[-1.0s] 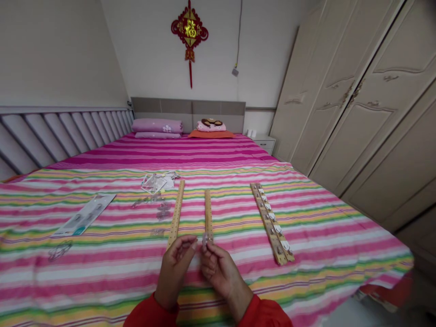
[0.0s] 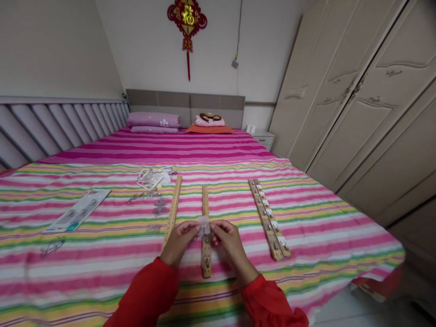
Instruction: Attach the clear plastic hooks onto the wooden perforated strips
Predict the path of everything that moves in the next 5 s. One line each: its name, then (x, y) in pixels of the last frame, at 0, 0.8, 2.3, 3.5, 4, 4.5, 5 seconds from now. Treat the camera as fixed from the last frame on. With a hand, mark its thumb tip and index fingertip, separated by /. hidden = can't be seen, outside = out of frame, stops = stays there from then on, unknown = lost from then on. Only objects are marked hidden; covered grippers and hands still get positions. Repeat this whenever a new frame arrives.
left hand: (203, 226)/(202, 226) (206, 218)/(202, 216) (206, 218)/(203, 217) (206, 220)/(202, 219) (155, 222)/(156, 220) (148, 226)/(150, 230) (159, 224)/(157, 222)

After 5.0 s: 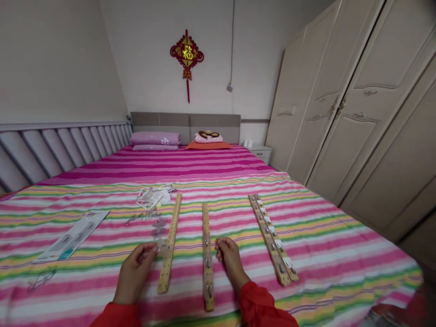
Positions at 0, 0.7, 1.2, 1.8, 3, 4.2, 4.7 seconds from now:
clear plastic adhesive hook: (161, 247) (195, 258) (194, 278) (191, 287) (208, 260) (207, 223) (206, 228)
left hand: (159, 248)/(156, 246) (191, 254)/(190, 253) (193, 270)/(191, 268) (194, 276)/(197, 263) (205, 260)/(199, 259) (206, 222)/(203, 225) (206, 224)/(202, 226)
right hand: (218, 238)/(218, 243) (198, 267)/(198, 245) (198, 276)/(193, 262) (194, 298)/(187, 289) (215, 250)/(217, 250) (210, 222)/(212, 227) (210, 225)/(212, 229)

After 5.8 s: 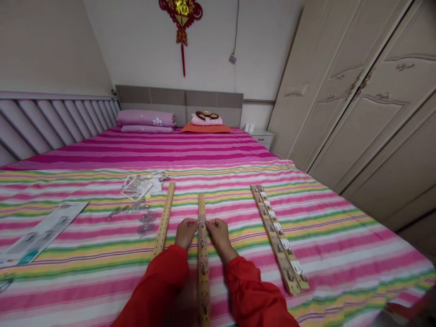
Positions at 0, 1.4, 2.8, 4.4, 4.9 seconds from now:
clear plastic adhesive hook: (202, 224) (201, 225) (201, 237) stops
clear plastic adhesive hook: (146, 229) (146, 229) (143, 231) (133, 251) (131, 253)
left hand: (202, 220)/(198, 223) (200, 225)/(198, 218) (140, 230)/(141, 229) unknown
right hand: (206, 221)/(208, 226) (203, 223)/(201, 223) (209, 235)/(207, 240) (144, 255)/(139, 258) (136, 262)/(133, 264)

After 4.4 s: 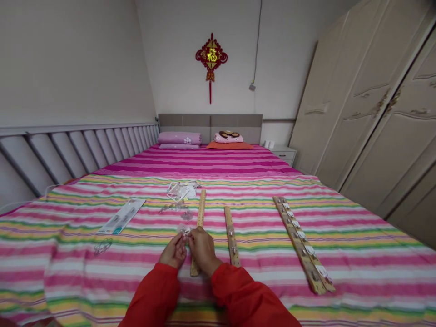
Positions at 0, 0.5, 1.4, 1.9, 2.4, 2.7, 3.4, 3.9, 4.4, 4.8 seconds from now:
clear plastic adhesive hook: (185, 233) (182, 235) (203, 229) (218, 240) (228, 248) (229, 248) (236, 235) (236, 225) (231, 214) (230, 217)
right hand: (192, 237)/(188, 239) (187, 241)/(185, 242) (206, 239)/(206, 230) (225, 236)/(220, 231) (238, 236)/(232, 234) (233, 248)/(226, 246) (242, 236)/(242, 237) (242, 225)/(240, 227) (235, 214)/(236, 217) (234, 217)/(234, 219)

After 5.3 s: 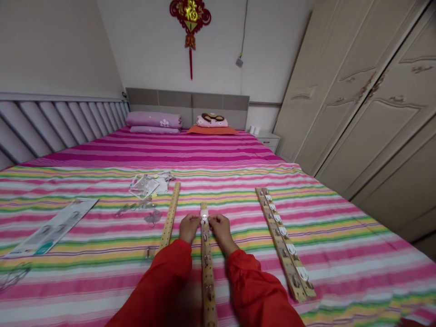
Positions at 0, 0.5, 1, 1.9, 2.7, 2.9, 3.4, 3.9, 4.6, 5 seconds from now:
clear plastic adhesive hook: (149, 253) (149, 253) (149, 253) (149, 253) (149, 253) (150, 254) (140, 247) (176, 253) (196, 263) (191, 266)
left hand: (203, 217)/(200, 219) (203, 218)/(200, 218) (202, 219)/(203, 213) (204, 221)/(203, 214) (156, 244)/(155, 241) (148, 246)/(144, 250) (142, 242)/(138, 252) (175, 251)/(175, 249) (193, 276)/(193, 266) (184, 271)/(185, 258)
right hand: (208, 217)/(208, 219) (208, 218)/(209, 219) (209, 218)/(205, 213) (206, 219)/(203, 214) (216, 234)/(215, 234) (216, 237)/(217, 237) (221, 243)/(221, 243) (193, 261)/(191, 257) (208, 260)/(205, 249) (202, 270)/(197, 278)

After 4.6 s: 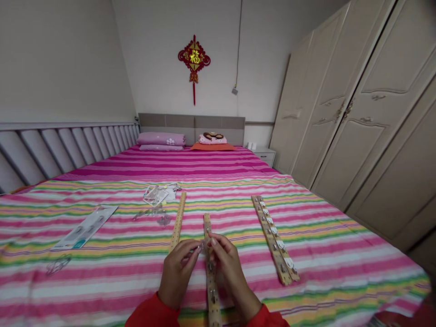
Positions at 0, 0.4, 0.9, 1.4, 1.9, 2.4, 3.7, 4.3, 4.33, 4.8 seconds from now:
clear plastic adhesive hook: (203, 246) (200, 247) (203, 251) (204, 247) (206, 256) (208, 251) (208, 216) stops
left hand: (202, 250)/(201, 245) (196, 245)/(196, 240) (201, 251)/(200, 246) (203, 251)/(198, 247) (200, 252)/(200, 249) (204, 253)/(203, 248) (208, 213)/(205, 215) (207, 214)/(204, 216) stops
right hand: (212, 239)/(209, 235) (208, 245)/(204, 253) (204, 256)/(211, 237) (213, 250)/(211, 250) (219, 250)/(214, 248) (216, 247)/(213, 241) (210, 210)/(210, 212) (210, 213)/(210, 213) stops

